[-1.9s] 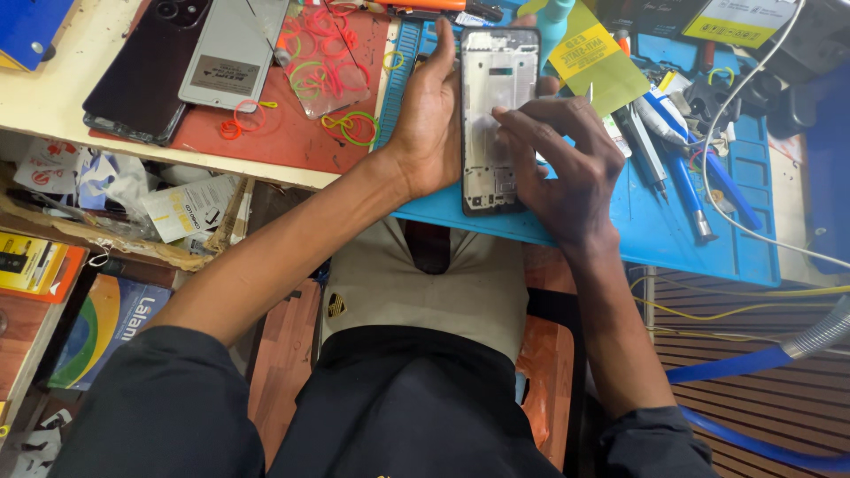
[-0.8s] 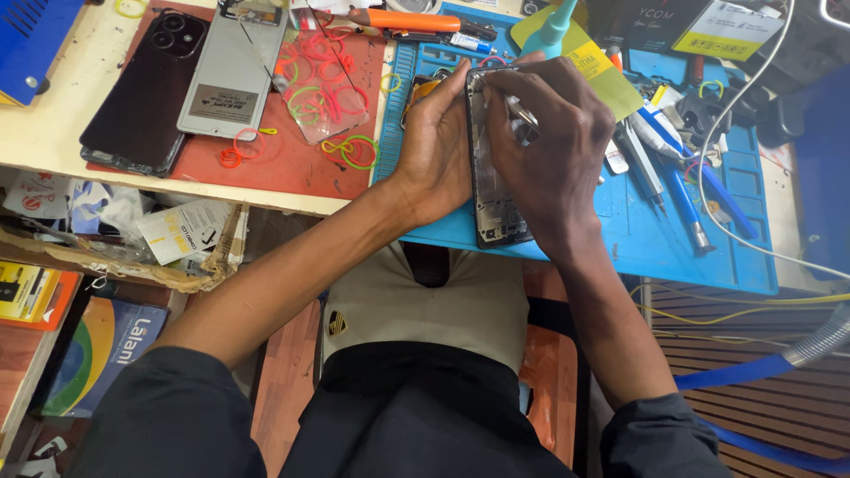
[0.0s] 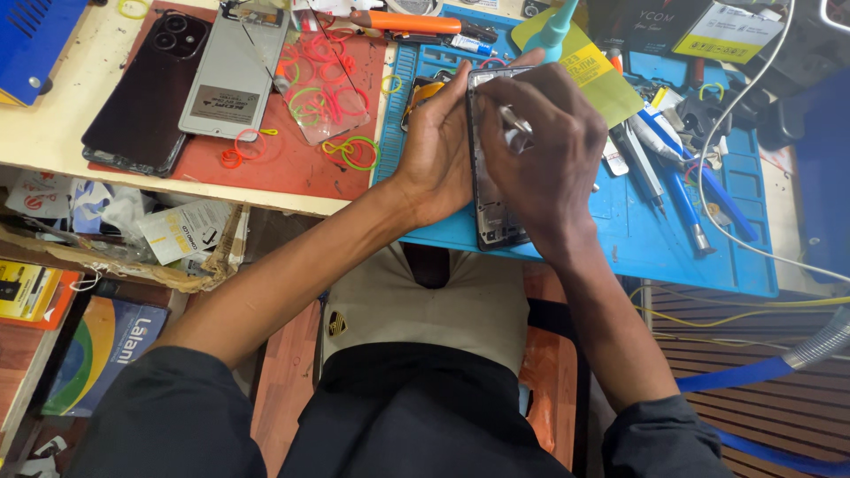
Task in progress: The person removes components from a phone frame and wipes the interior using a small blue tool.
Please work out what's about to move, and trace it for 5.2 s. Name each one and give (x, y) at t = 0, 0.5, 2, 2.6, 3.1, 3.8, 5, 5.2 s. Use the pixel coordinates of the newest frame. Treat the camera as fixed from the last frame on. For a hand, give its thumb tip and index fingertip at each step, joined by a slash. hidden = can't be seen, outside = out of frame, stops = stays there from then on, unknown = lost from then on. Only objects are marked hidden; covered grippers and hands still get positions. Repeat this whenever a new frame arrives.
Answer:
thin metal pry tool: (523, 126) (524, 124) (533, 117) (515, 163) (538, 117) (529, 126) (536, 111) (529, 124)
left hand: (461, 65)/(534, 64) (464, 64)/(535, 76) (463, 68)/(529, 90) (465, 60)/(538, 67) (469, 64)/(534, 81) (467, 66)/(523, 78) stops
right hand: (486, 100)/(489, 85) (492, 96)/(491, 86) (504, 96)/(496, 85) (479, 135)/(472, 124) (504, 91)/(500, 82) (496, 94)/(492, 79) (503, 84)/(501, 67) (496, 94)/(492, 77)

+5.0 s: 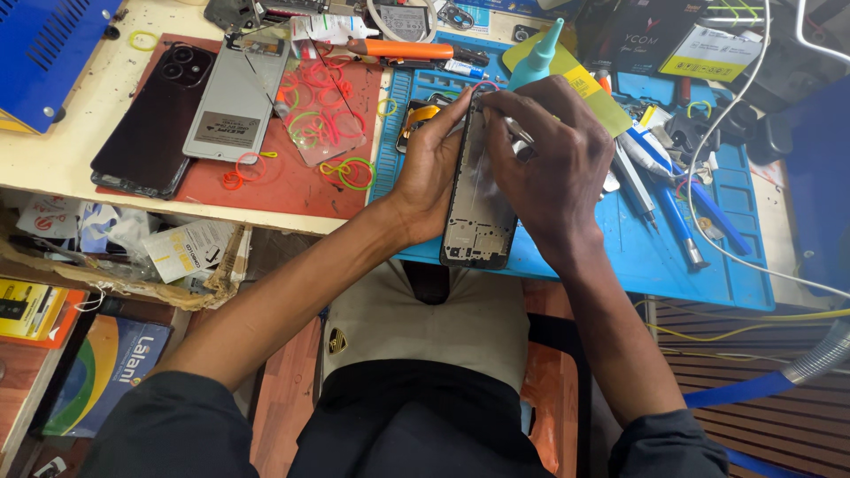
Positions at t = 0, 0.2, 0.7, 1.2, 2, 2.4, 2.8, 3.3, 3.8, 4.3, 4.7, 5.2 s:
thin metal pry tool: (525, 137) (518, 149) (521, 157) (522, 157) (521, 167) (520, 164) (508, 182) (518, 171) (513, 176) (508, 202) (507, 186) (502, 198)
left hand: (462, 93)/(514, 101) (461, 90)/(513, 105) (458, 90)/(514, 111) (457, 92)/(511, 107) (459, 89)/(531, 100) (459, 89)/(517, 103) (457, 86)/(536, 96) (461, 84)/(537, 94) (459, 82)/(536, 95) (456, 82)/(532, 93) (455, 85)/(529, 95) (452, 90)/(528, 99)
right hand: (493, 112)/(491, 97) (487, 121)/(482, 106) (486, 139)/(479, 122) (485, 136)/(480, 120) (484, 145)/(481, 131) (484, 142)/(482, 124) (475, 154)/(469, 140) (482, 147)/(480, 132) (482, 147)/(476, 133) (477, 174)/(468, 160) (477, 163)/(472, 149) (474, 174)/(467, 160)

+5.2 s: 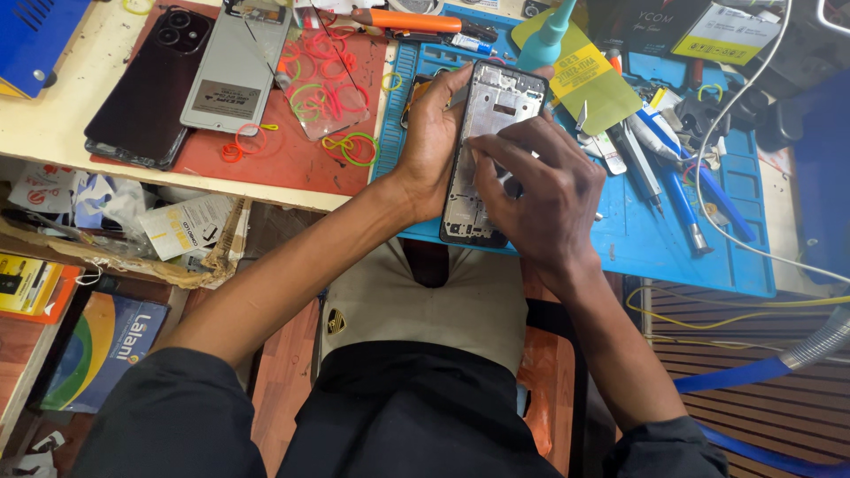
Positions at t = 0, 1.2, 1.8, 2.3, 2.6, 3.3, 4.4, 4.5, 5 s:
phone frame with silver interior: (494, 154) (497, 155) (493, 153) (495, 148) (496, 149) (496, 141) (495, 137) (493, 136) (491, 129)
thin metal pry tool: (511, 181) (527, 146) (503, 205) (513, 171) (514, 171) (529, 178) (524, 143) (516, 157) (501, 198)
left hand: (462, 66)/(541, 77) (466, 69)/(524, 97) (461, 63)/(545, 74) (465, 59)/(543, 74) (463, 61)/(542, 74) (457, 53)/(537, 62) (463, 71)/(516, 82) (460, 72)/(518, 77) (463, 63)/(529, 68)
right hand: (483, 155)/(476, 140) (493, 124)/(491, 108) (475, 177)/(470, 164) (482, 146)/(478, 130) (483, 149)/(479, 134) (493, 144)/(490, 135) (491, 118)/(487, 101) (485, 126)/(480, 109) (470, 172)/(465, 158)

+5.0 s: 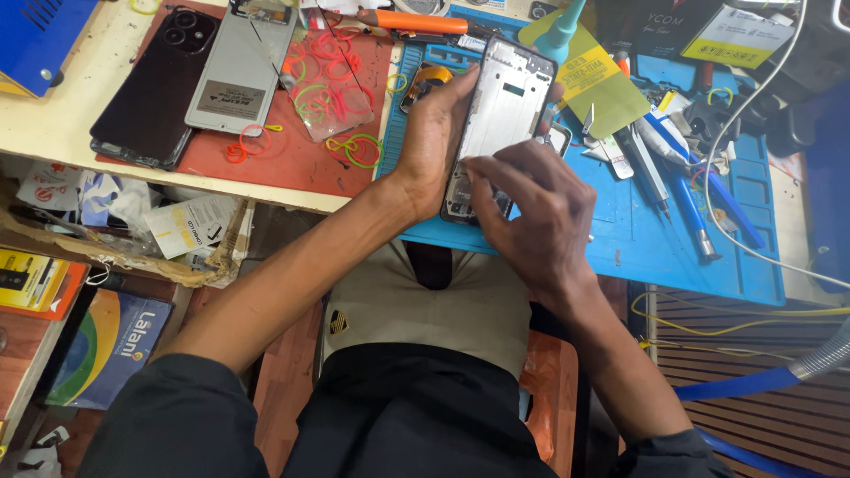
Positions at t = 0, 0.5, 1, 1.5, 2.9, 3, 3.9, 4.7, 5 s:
phone frame with silver interior: (498, 130) (508, 116) (504, 113) (507, 115) (502, 110) stops
thin metal pry tool: (509, 200) (515, 183) (510, 192) (512, 176) (501, 193) (501, 208) (503, 190) (525, 208) (525, 207)
left hand: (471, 63)/(538, 69) (475, 77)/(544, 86) (464, 76)/(539, 84) (468, 78)/(540, 82) (463, 75)/(539, 77) (461, 75)/(540, 75) (462, 73)/(537, 70) (457, 73)/(531, 68) (457, 71)/(531, 67)
right hand: (477, 173)/(473, 160) (484, 158)/(481, 144) (479, 165)/(474, 153) (484, 152)/(480, 136) (474, 165)/(470, 151) (472, 178)/(465, 164) (474, 164)/(471, 150) (467, 206)/(456, 197) (467, 199)/(453, 192)

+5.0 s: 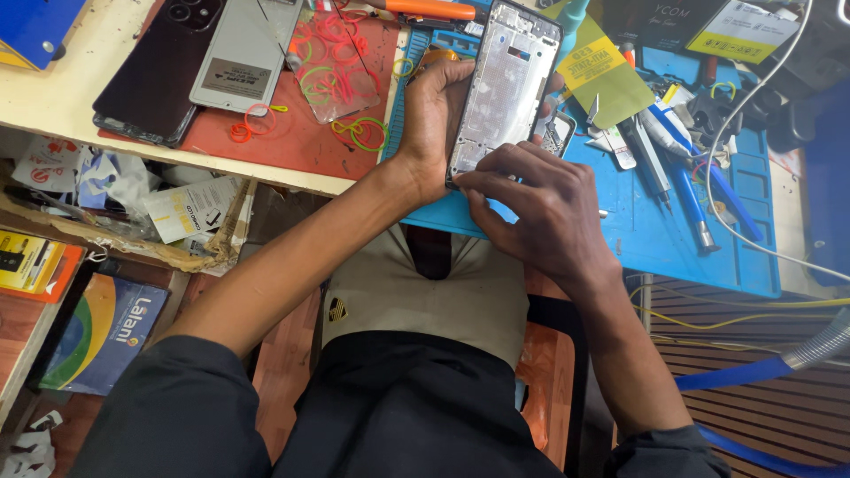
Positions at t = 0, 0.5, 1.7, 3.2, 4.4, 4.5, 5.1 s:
phone frame with silver interior: (505, 98) (507, 102) (510, 129) (540, 126) (539, 140) stops
thin metal pry tool: (531, 198) hidden (554, 148) (525, 147) (531, 135) (532, 134) (523, 143)
left hand: (466, 60)/(540, 58) (458, 50)/(535, 55) (477, 29)/(526, 87) (493, 64)/(547, 77) (491, 62)/(537, 106) (493, 61)/(535, 108) (491, 65)/(529, 100)
right hand: (473, 188)/(460, 180) (499, 154)/(489, 140) (532, 128)/(531, 119) (491, 116)/(493, 101) (501, 109)/(501, 92) stops

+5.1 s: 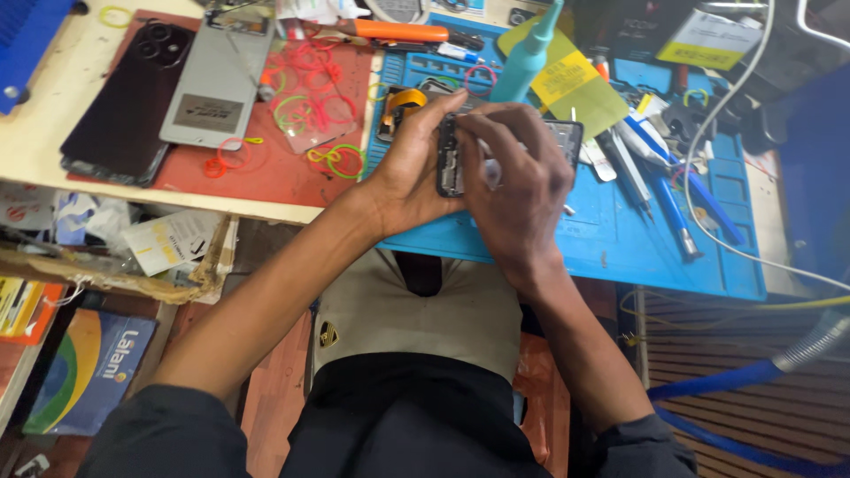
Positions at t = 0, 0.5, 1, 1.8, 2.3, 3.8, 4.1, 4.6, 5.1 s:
thin metal pry tool: (493, 165) (491, 177) (492, 161) (493, 193) (492, 162) (493, 158) (492, 158) (500, 201) (505, 208)
left hand: (458, 88)/(498, 120) (457, 95)/(517, 114) (453, 89)/(500, 130) (453, 97)/(514, 119) (455, 92)/(490, 131) (452, 92)/(490, 131) (453, 92)/(491, 129) (453, 96)/(520, 118) (452, 93)/(519, 117)
right hand: (466, 134)/(464, 117) (457, 149)/(455, 131) (462, 136)/(460, 121) (456, 164)/(452, 148) (462, 136)/(459, 121) (461, 137)/(458, 122) (461, 134)/(458, 121) (455, 182)/(445, 171) (471, 197)/(452, 193)

